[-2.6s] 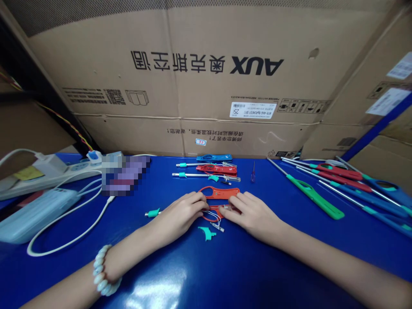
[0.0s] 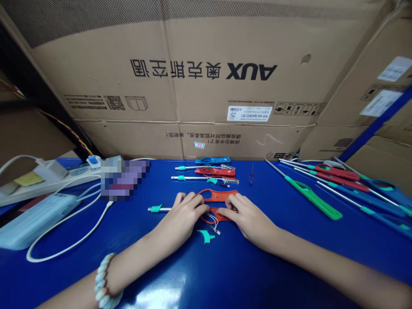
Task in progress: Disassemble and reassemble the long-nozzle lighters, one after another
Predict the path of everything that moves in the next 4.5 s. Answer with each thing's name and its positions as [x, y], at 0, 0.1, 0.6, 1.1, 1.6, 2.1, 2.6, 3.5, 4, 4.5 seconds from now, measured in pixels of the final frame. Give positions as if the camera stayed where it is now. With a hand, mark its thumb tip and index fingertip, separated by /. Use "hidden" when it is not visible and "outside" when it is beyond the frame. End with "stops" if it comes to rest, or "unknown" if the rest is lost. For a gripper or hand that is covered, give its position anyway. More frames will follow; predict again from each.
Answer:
left hand: [200, 210]/[210, 211] [199, 210]/[210, 211] [200, 211]/[207, 214] [200, 211]/[208, 215] [203, 214]/[210, 217] [203, 215]/[210, 218] [203, 216]/[208, 218] [204, 215]/[212, 218] [203, 216]/[215, 216] [204, 240]/[203, 230]
right hand: [228, 212]/[217, 211] [229, 212]/[218, 212] [228, 212]/[212, 209] [230, 213]/[211, 211] [231, 214]/[229, 217] [222, 236]/[225, 235] [227, 219]/[229, 224] [229, 213]/[229, 217] stops

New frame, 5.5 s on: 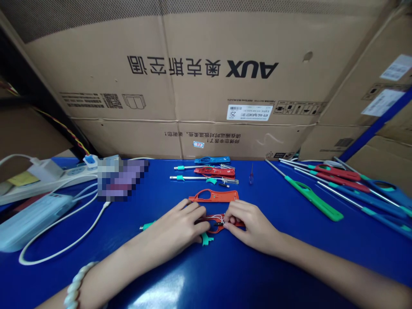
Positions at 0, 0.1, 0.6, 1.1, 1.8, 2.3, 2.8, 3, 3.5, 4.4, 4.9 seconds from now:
teal plastic trigger: [206, 239] [206, 238] [210, 225] [214, 224] [215, 223] stops
left hand: [204, 233]/[209, 229] [206, 234]/[211, 230] [208, 222]/[208, 227] [214, 220]/[215, 222] [215, 220]/[215, 221] [214, 221]/[216, 222] [215, 221]/[217, 222] [214, 219]/[217, 220] [213, 217]/[218, 218] [211, 217]/[216, 220] [207, 215]/[214, 222]

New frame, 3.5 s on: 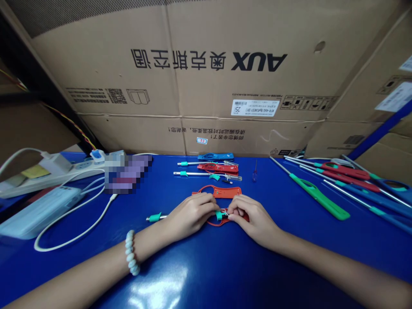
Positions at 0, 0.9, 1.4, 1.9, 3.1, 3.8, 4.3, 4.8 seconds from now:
left hand: [216, 212]/[221, 214] [214, 212]/[219, 216] [210, 210]/[217, 217] [212, 210]/[216, 216] [217, 227]/[217, 228] [215, 222]/[214, 224] [203, 192]/[208, 186] [200, 190]/[207, 190]
right hand: [229, 214]/[232, 219] [229, 214]/[232, 219] [229, 215]/[231, 219] [230, 214]/[233, 220] [233, 222]/[230, 224] [240, 193]/[235, 188] [239, 196]/[233, 190] [240, 195]/[234, 191]

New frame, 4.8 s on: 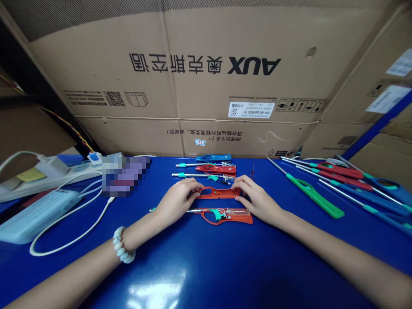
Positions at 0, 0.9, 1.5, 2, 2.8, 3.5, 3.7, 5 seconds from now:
orange lighter cover shell: [219, 193] [223, 192] [232, 193] [225, 184] [224, 188] [225, 207] [226, 210] [226, 214]
left hand: [198, 192]/[205, 191] [201, 194]/[205, 198] [206, 203]/[209, 198] [209, 209]/[207, 212] [203, 195]/[210, 188] [201, 204]/[202, 206] [202, 208]/[202, 210] [199, 208]/[200, 214]
right hand: [238, 195]/[232, 192] [237, 196]/[237, 192] [242, 195]/[238, 194] [239, 193]/[229, 191] [239, 197]/[231, 197] [237, 211]/[231, 207] [240, 216]/[233, 211] [237, 220]/[231, 212]

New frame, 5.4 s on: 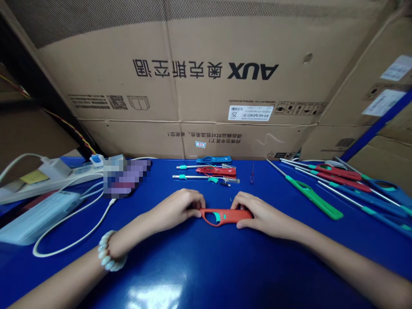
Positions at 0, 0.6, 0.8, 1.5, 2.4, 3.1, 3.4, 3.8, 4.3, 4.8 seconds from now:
orange long-nozzle lighter body: [222, 218] [220, 206] [219, 206] [219, 213] [225, 195] [220, 213] [221, 212] [219, 213] [220, 217] [220, 209]
orange lighter cover shell: [227, 215] [225, 206] [225, 206] [225, 213] [235, 197] [229, 213] [229, 213] [228, 214] [229, 218] [230, 212]
left hand: [203, 212]/[205, 213] [203, 206]/[206, 204] [205, 210]/[208, 205] [214, 210]/[208, 212] [199, 198]/[196, 180] [214, 216]/[207, 218] [217, 215]/[208, 210] [212, 212]/[203, 216] [213, 213]/[205, 216] [211, 207]/[202, 209]
right hand: [238, 223]/[235, 213] [237, 209]/[234, 207] [237, 210]/[234, 208] [232, 219]/[229, 210] [241, 202]/[242, 201] [236, 216]/[236, 218] [236, 218]/[238, 219] [231, 219]/[237, 221] [234, 224]/[239, 226] [234, 216]/[235, 216]

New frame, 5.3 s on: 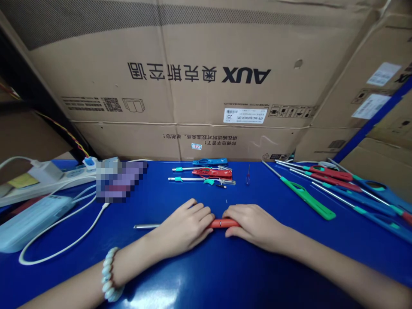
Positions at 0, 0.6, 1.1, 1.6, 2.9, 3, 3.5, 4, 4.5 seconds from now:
orange long-nozzle lighter body: [218, 223] [207, 223] [202, 213] [205, 216] stops
orange lighter cover shell: [223, 223] [222, 225] [215, 214] stops
small purple screwdriver: [247, 178] [247, 178] [247, 178] [247, 178] [247, 178] [247, 178] [247, 178] [247, 183] [242, 189]
tiny screw: [226, 201] [228, 203] [227, 203] [222, 210] hidden hidden hidden hidden hidden
left hand: [214, 227]/[210, 227] [213, 234]/[227, 223] [211, 221]/[215, 221] [214, 222]/[221, 221] [214, 222]/[217, 220] [214, 222]/[218, 220] stops
right hand: [224, 227]/[227, 223] [230, 202]/[228, 207] [229, 200]/[229, 208] [224, 206]/[227, 214] [226, 209]/[230, 216] [227, 210]/[230, 217] [226, 205]/[230, 208] [253, 185]/[247, 188] [243, 188]/[239, 187]

